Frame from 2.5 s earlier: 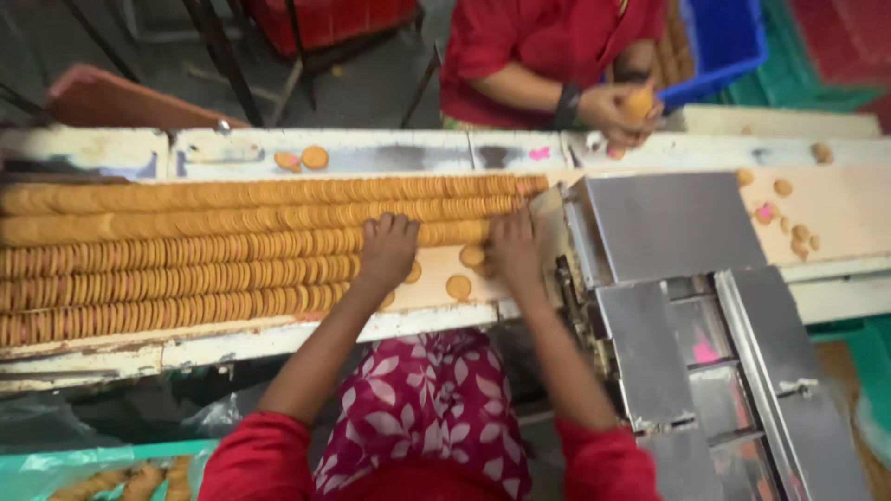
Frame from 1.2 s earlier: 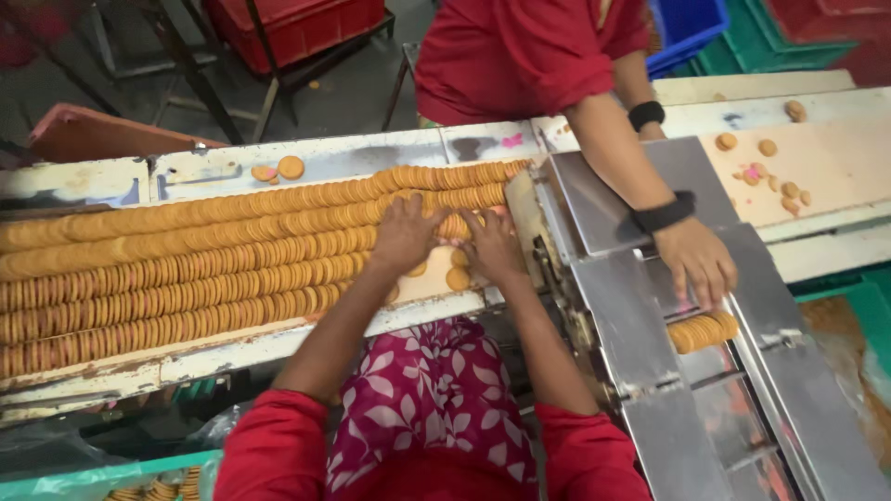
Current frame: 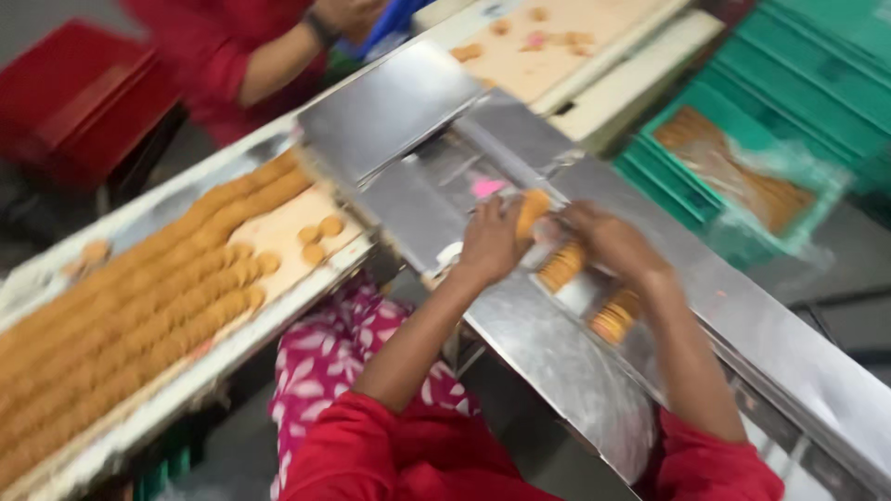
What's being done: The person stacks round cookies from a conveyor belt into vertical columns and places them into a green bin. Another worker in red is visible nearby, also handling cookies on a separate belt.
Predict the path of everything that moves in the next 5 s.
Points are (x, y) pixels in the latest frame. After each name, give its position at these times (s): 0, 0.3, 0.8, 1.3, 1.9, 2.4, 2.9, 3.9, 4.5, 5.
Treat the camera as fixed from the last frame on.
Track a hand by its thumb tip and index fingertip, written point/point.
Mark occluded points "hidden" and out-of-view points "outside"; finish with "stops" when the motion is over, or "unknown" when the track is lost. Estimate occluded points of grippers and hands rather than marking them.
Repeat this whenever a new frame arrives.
stack of round cookies: (532, 213) (496, 282) (496, 282) hidden hidden hidden hidden hidden hidden hidden
small handful of round cookies: hidden hidden (265, 351) (275, 315) (286, 260) hidden hidden hidden hidden hidden
few loose round cookies: (319, 238) (319, 238) (311, 232) (305, 227) hidden hidden hidden hidden hidden hidden
stack of round cookies: hidden hidden hidden hidden hidden hidden (246, 288) (246, 314) outside outside
left hand: (533, 241)/(517, 198) (384, 311)/(380, 280) (260, 340)/(261, 329) (280, 319)/(278, 301) (275, 259)/(269, 245) (292, 282)/(284, 256) (251, 304)/(228, 278) (249, 331)/(231, 306) outside outside
right hand: (577, 240)/(557, 222) (553, 236)/(544, 206) (295, 235)/(302, 204) (295, 248)/(292, 221) (302, 258)/(288, 242) (319, 240)/(323, 225) (270, 279)/(273, 268) (269, 325)/(246, 298) outside (190, 446)/(169, 439)

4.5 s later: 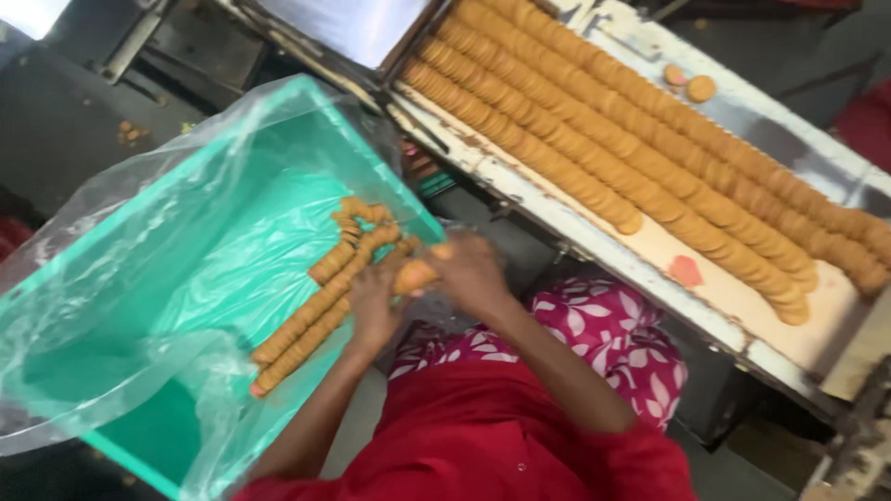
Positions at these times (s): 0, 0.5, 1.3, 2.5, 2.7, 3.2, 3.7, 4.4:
stack of round cookies: (418, 271) (393, 277) hidden hidden hidden hidden hidden hidden
stack of round cookies: hidden hidden (745, 263) outside outside outside hidden hidden
stack of round cookies: hidden hidden hidden hidden hidden (856, 288) (770, 227) (767, 231)
left hand: (417, 295)/(402, 259) (386, 288)/(358, 261) (708, 269)/(724, 229) outside outside (758, 311)/(790, 301) (718, 206)/(738, 189) (731, 238)/(761, 204)
right hand: (427, 287)/(423, 256) (521, 279)/(520, 257) (740, 286)/(781, 263) outside outside (851, 377)/(849, 349) (805, 269)/(840, 251) (753, 255)/(793, 227)

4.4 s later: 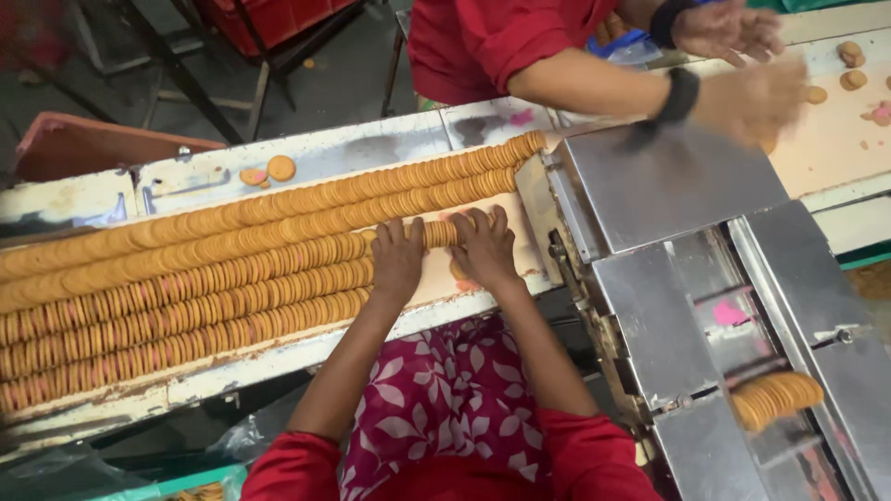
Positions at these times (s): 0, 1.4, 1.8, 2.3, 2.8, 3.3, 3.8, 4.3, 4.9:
stack of round cookies: (440, 232) (772, 310) (794, 384) (794, 384) hidden hidden hidden hidden hidden
stack of round cookies: hidden hidden hidden (396, 299) (391, 287) (402, 303) (423, 295) (613, 308) (835, 378)
stack of round cookies: hidden hidden hidden hidden hidden hidden hidden (712, 258) (848, 470)
left hand: (429, 250)/(420, 215) (774, 326)/(771, 288) (710, 422)/(722, 372) (449, 353)/(451, 322) (387, 314)/(387, 279) (384, 335)/(380, 300) (419, 308)/(407, 278) (593, 315)/(596, 272) (824, 385)/(805, 338)
right hand: (451, 253)/(451, 216) (858, 495)/(842, 453) outside (493, 259)/(498, 256) (420, 289)/(417, 267) (428, 320)/(420, 278) (424, 313)/(427, 278) (687, 293)/(732, 244) (849, 468)/(838, 432)

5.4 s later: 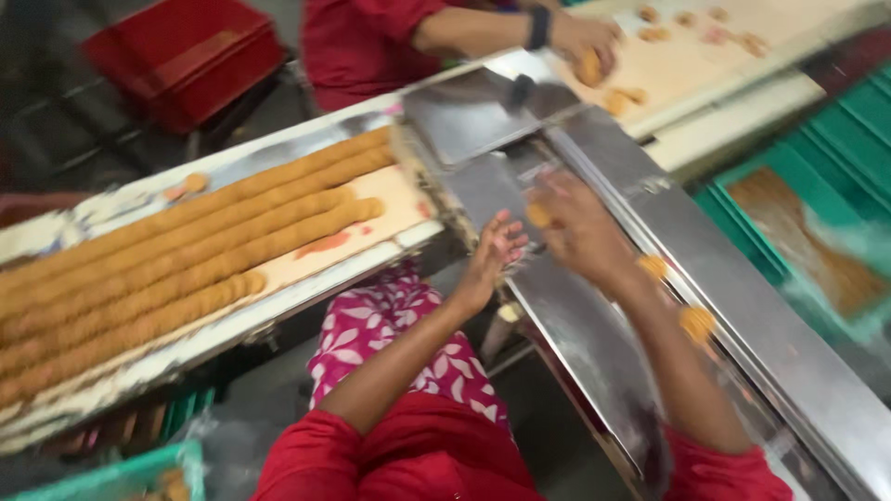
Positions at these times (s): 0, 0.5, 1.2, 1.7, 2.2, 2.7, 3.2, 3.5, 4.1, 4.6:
stack of round cookies: hidden (316, 228) (318, 240) (392, 185) (621, 215) (627, 265) hidden hidden hidden hidden
stack of round cookies: hidden hidden hidden (429, 138) (627, 278) (666, 335) hidden hidden hidden hidden
stack of round cookies: hidden hidden hidden hidden hidden hidden (318, 200) (309, 200) (327, 208) (290, 180)
left hand: (499, 241)/(509, 213) (289, 274)/(273, 244) (332, 267)/(317, 236) (413, 204)/(397, 173) (624, 235)/(615, 203) (540, 346)/(550, 300) (286, 237)/(283, 223) (278, 226)/(273, 215) (341, 230)/(323, 202) (323, 199)/(301, 171)
right hand: (549, 229)/(535, 196) (395, 224)/(393, 212) (342, 262)/(327, 233) (433, 166)/(438, 122) (636, 289)/(617, 263) (642, 260)/(628, 230) (383, 197)/(390, 191) (369, 200)/(372, 185) (348, 231)/(339, 197) (357, 213)/(367, 183)

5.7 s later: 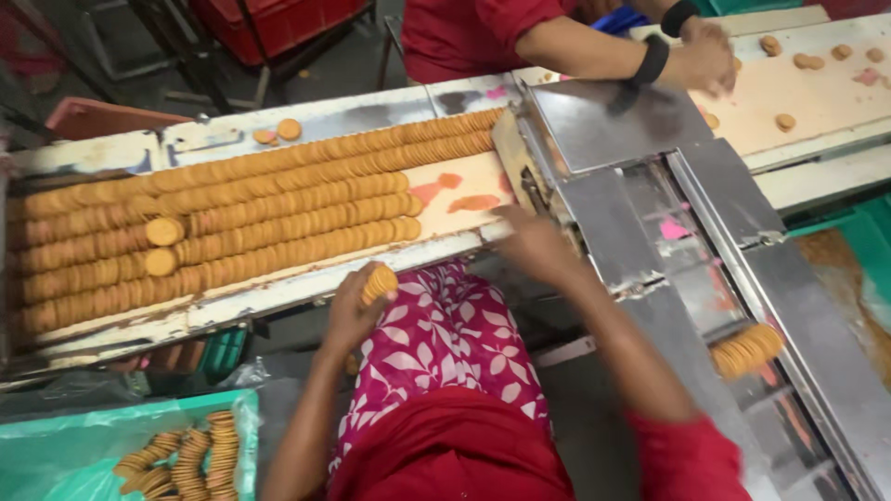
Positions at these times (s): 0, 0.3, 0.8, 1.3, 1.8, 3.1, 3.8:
stack of round cookies: (377, 284) (369, 311) (554, 217) (750, 296) (772, 364) hidden hidden
stack of round cookies: hidden hidden hidden hidden (418, 231) (367, 238) (722, 232)
left hand: (394, 297)/(374, 265) (385, 319)/(369, 288) (541, 230)/(548, 196) (717, 315)/(735, 271) (502, 339)/(516, 313) (363, 258)/(358, 229) (688, 247)/(688, 206)
right hand: (508, 249)/(507, 219) (432, 248)/(438, 220) (560, 230)/(556, 197) (760, 292)/(757, 274) (535, 249)/(539, 221) (383, 258)/(374, 226) (734, 346)/(721, 310)

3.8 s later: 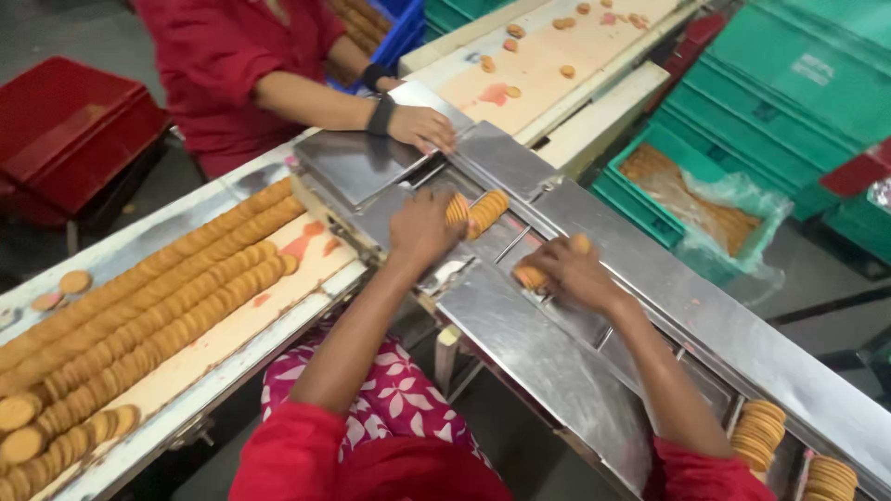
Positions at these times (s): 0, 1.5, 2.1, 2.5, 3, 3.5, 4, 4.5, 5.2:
stack of round cookies: hidden (196, 297) (225, 295) (221, 322) (407, 220) (498, 209) (538, 282) hidden hidden
stack of round cookies: hidden hidden hidden (253, 281) (503, 226) (537, 256) (585, 330) hidden hidden
stack of round cookies: hidden hidden hidden hidden hidden hidden (275, 247) (275, 247) (282, 274)
left hand: (467, 225)/(450, 192) (185, 339)/(172, 317) (254, 317)/(226, 294) (263, 329)/(243, 305) (420, 234)/(408, 202) (501, 228)/(477, 192) (318, 293)/(345, 268) (236, 344)/(239, 325) (261, 288)/(238, 261)
right hand: (546, 285)/(522, 261) (276, 272)/(272, 248) (275, 308)/(247, 285) (262, 301)/(251, 264) (507, 240)/(496, 206) (553, 235)/(530, 212) (345, 308)/(317, 288) (295, 250)/(303, 211) (283, 283)/(270, 247)

